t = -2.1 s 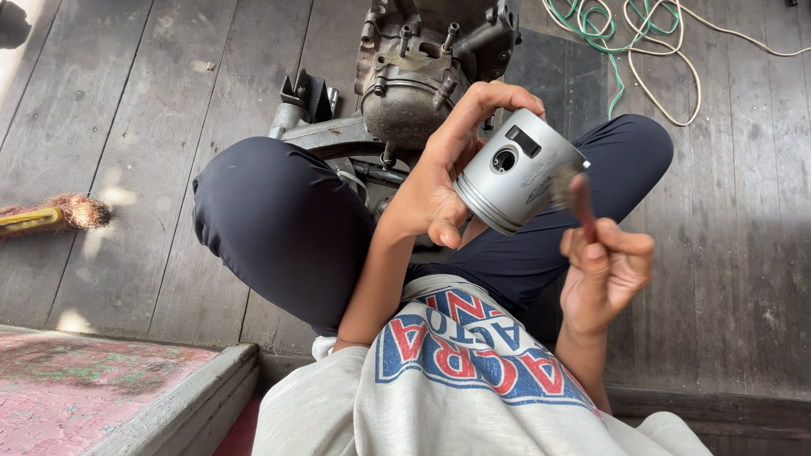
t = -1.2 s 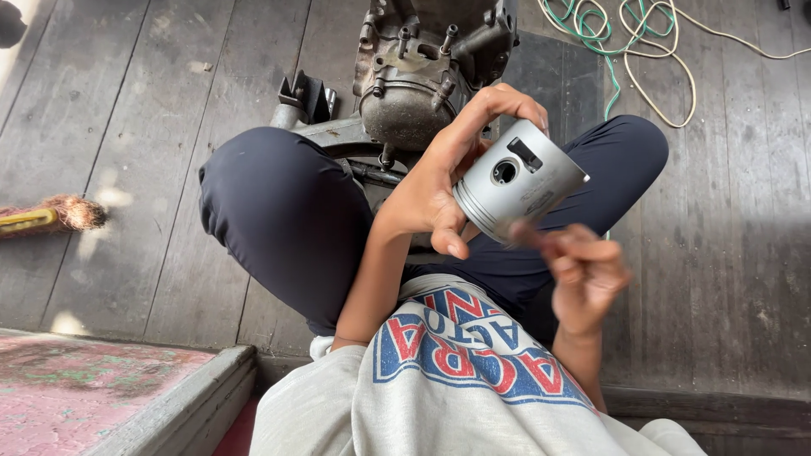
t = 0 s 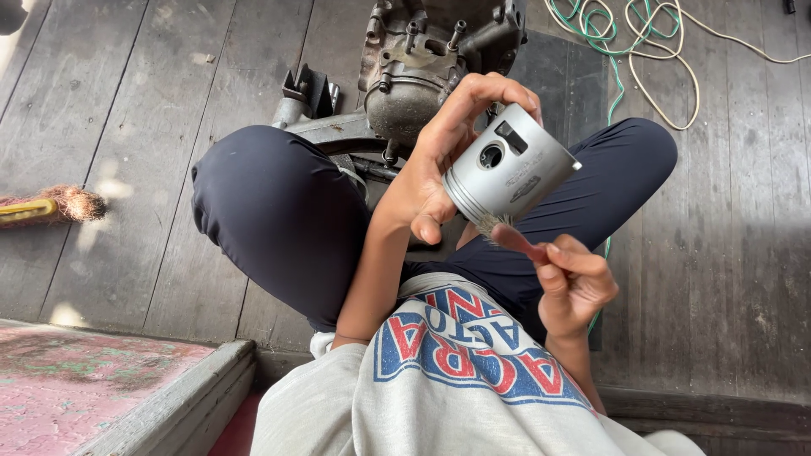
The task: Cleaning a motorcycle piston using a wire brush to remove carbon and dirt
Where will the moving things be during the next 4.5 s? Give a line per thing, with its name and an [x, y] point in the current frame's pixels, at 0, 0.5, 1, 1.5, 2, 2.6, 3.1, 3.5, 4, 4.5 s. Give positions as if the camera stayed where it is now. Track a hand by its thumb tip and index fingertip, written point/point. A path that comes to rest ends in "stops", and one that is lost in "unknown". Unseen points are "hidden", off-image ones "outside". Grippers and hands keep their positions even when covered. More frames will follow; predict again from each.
silver metal piston: [511, 168] [511, 170] [523, 182] [525, 185] [514, 184] [506, 181] [510, 182] [513, 182] [524, 176] [510, 156]
small red-handled wire brush: [523, 246] [529, 240] [583, 224] [504, 249] [509, 255] [516, 260] [505, 263] [571, 231] [572, 223] [519, 229]
left hand: [437, 243]/[523, 103] [444, 237]/[531, 108] [443, 251]/[546, 117] [443, 260]/[550, 131] [419, 247]/[540, 128] [404, 253]/[528, 122] [418, 245]/[533, 122] [437, 254]/[533, 123] [469, 258]/[545, 127] [459, 227]/[530, 101]
right hand: [554, 266]/[556, 265] [542, 261]/[550, 259] [588, 257]/[597, 257] [547, 256]/[555, 264] [537, 273]/[545, 271] [555, 265]/[547, 226] [532, 262]/[521, 260] [583, 251]/[576, 244] [595, 259]/[589, 238] [566, 251]/[557, 234]

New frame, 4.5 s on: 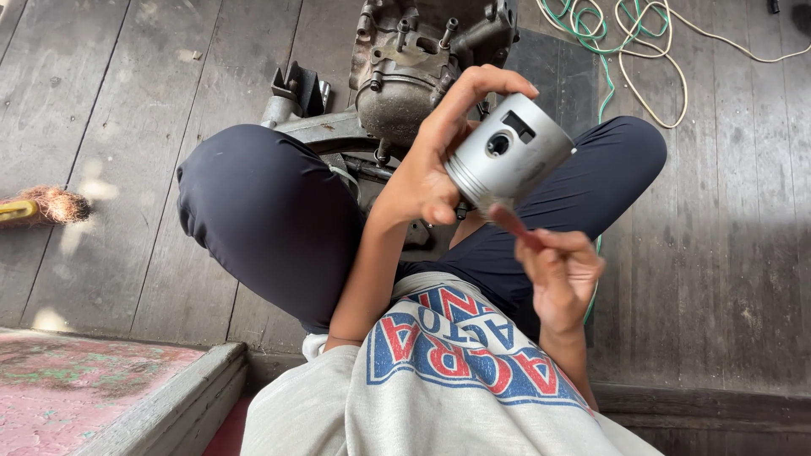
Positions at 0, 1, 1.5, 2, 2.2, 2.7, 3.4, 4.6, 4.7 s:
silver metal piston: [509, 155] [501, 144] [498, 145] [495, 153] [506, 153] [506, 144] [496, 150] [490, 153] [485, 154]
small red-handled wire brush: [517, 228] [558, 203] [551, 201] [511, 229] [578, 192] [539, 207] [537, 212] [549, 208] [495, 240]
left hand: [459, 227]/[528, 99] [442, 210]/[513, 82] [439, 199]/[516, 84] [442, 209]/[519, 95] [461, 215]/[522, 92] [462, 212]/[518, 86] [441, 216]/[514, 93] [416, 217]/[506, 90] [408, 218]/[505, 90]
right hand: [564, 250]/[555, 232] [574, 240]/[566, 221] [583, 241]/[570, 220] [549, 251]/[543, 235] [596, 235]/[589, 217] [572, 237]/[563, 219] [581, 246]/[576, 221] [589, 243]/[582, 222] [538, 256]/[533, 237]

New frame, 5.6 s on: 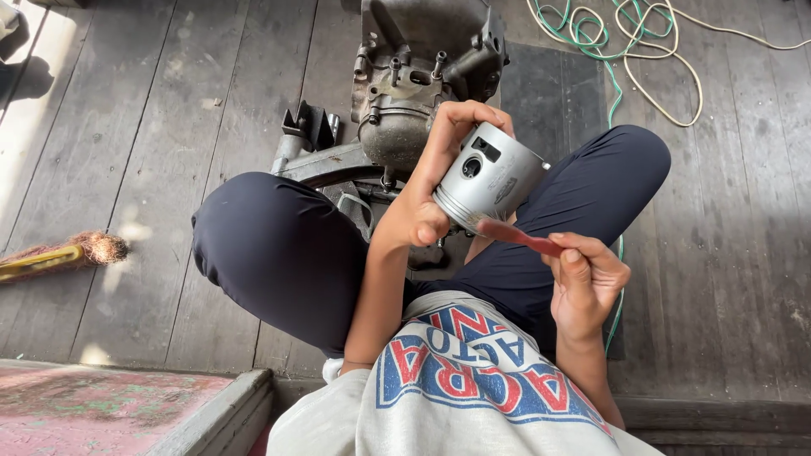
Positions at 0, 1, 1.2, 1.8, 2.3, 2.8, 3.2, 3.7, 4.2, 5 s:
silver metal piston: [490, 179] [497, 195] [489, 194] [473, 183] [456, 203] [487, 223] [471, 218] [474, 207] [481, 198] [483, 219]
small red-handled wire brush: [520, 237] [490, 247] [491, 249] [515, 248] [482, 258] [464, 264] [467, 262] [481, 258] [489, 239] [488, 265]
left hand: [436, 234]/[493, 117] [504, 271]/[521, 166] [501, 271]/[512, 161] [480, 256]/[480, 135] [450, 287]/[482, 170] [466, 297]/[515, 198] [463, 298]/[505, 193] [479, 286]/[505, 187] [483, 257]/[505, 168] [443, 308]/[511, 197]
right hand: [566, 253]/[553, 240] [539, 259]/[532, 248] [538, 262]/[531, 249] [548, 261]/[539, 246] [505, 263]/[487, 252] [489, 263]/[475, 271] [492, 265]/[472, 263] [494, 264]/[469, 261] [491, 250]/[476, 262] [498, 256]/[499, 243]

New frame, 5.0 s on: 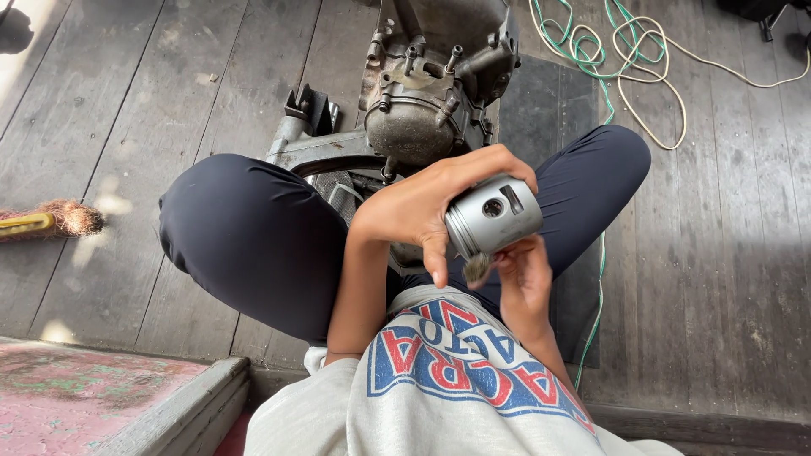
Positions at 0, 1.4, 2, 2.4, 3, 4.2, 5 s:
silver metal piston: [494, 217] [477, 198] [468, 187] [469, 186] [467, 183] [461, 165] [465, 166]
small red-handled wire brush: [485, 267] [537, 231] [485, 243] [488, 243] [489, 240] [494, 238] [498, 238]
left hand: [449, 302]/[521, 198] [432, 281]/[514, 164] [447, 266]/[499, 152] [442, 266]/[500, 150] [448, 253]/[500, 144] [432, 216]/[489, 122] [447, 200]/[491, 124]
right hand: [496, 258]/[498, 245] [528, 266]/[534, 245] [488, 274]/[485, 259] [486, 274]/[491, 265] [491, 273]/[495, 263] [492, 266]/[499, 256] [495, 262]/[501, 256]

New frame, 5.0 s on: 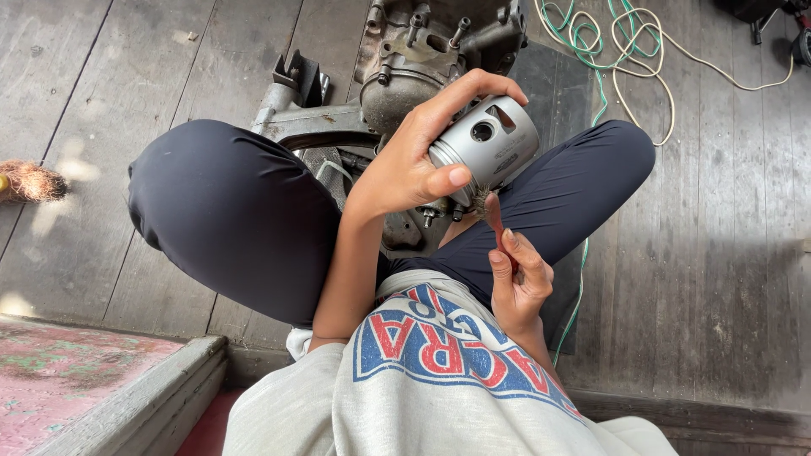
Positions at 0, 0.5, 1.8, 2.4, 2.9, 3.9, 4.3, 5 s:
silver metal piston: [485, 146] [485, 140] [455, 137] [456, 139] [465, 154] [464, 157] [519, 177] [540, 224]
small red-handled wire brush: [497, 225] [499, 217] [509, 208] [502, 211] [500, 217] [490, 226] [535, 227] [500, 302]
left hand: [467, 181]/[514, 103] [495, 181]/[508, 107] [408, 123]/[475, 96] [402, 132]/[475, 98] [378, 138]/[488, 116] [373, 144]/[485, 124] [446, 212]/[546, 132] [500, 298]/[584, 165]
right hand: [492, 250]/[499, 244] [492, 249]/[503, 232] [510, 246]/[518, 222] [507, 248]/[514, 225] [510, 249]/[493, 223] [501, 249]/[473, 244] [531, 248]/[533, 225] [511, 252]/[516, 242]

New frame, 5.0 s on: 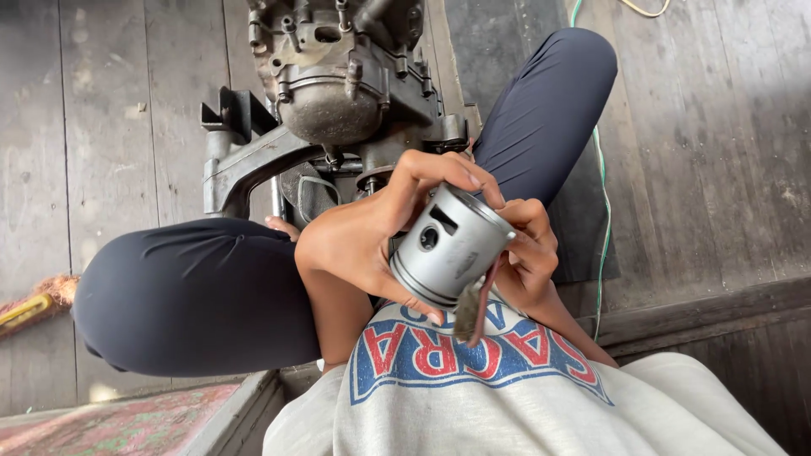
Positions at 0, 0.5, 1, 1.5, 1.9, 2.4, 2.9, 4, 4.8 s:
silver metal piston: [450, 246] [418, 246] [382, 312] [393, 296] [404, 277] [399, 221] [388, 205] [407, 193] [409, 182]
small red-handled wire brush: [482, 299] [497, 215] [464, 291] [457, 277] [478, 254] [504, 219] [475, 201] [480, 198] [469, 197]
left hand: [444, 323]/[461, 181] [423, 318]/[451, 201] [364, 368]/[437, 291] [382, 350]/[447, 276] [381, 343]/[456, 255] [401, 307]/[430, 192] [403, 273]/[414, 165] [419, 263]/[432, 158] [420, 248]/[426, 149]
right hand: [481, 244]/[480, 234] [511, 213]/[514, 190] [490, 280]/[488, 265] [487, 266]/[488, 262] [479, 250]/[472, 256] [511, 234]/[491, 239] [499, 222]/[497, 204] [493, 216]/[493, 211] [483, 213]/[485, 210]

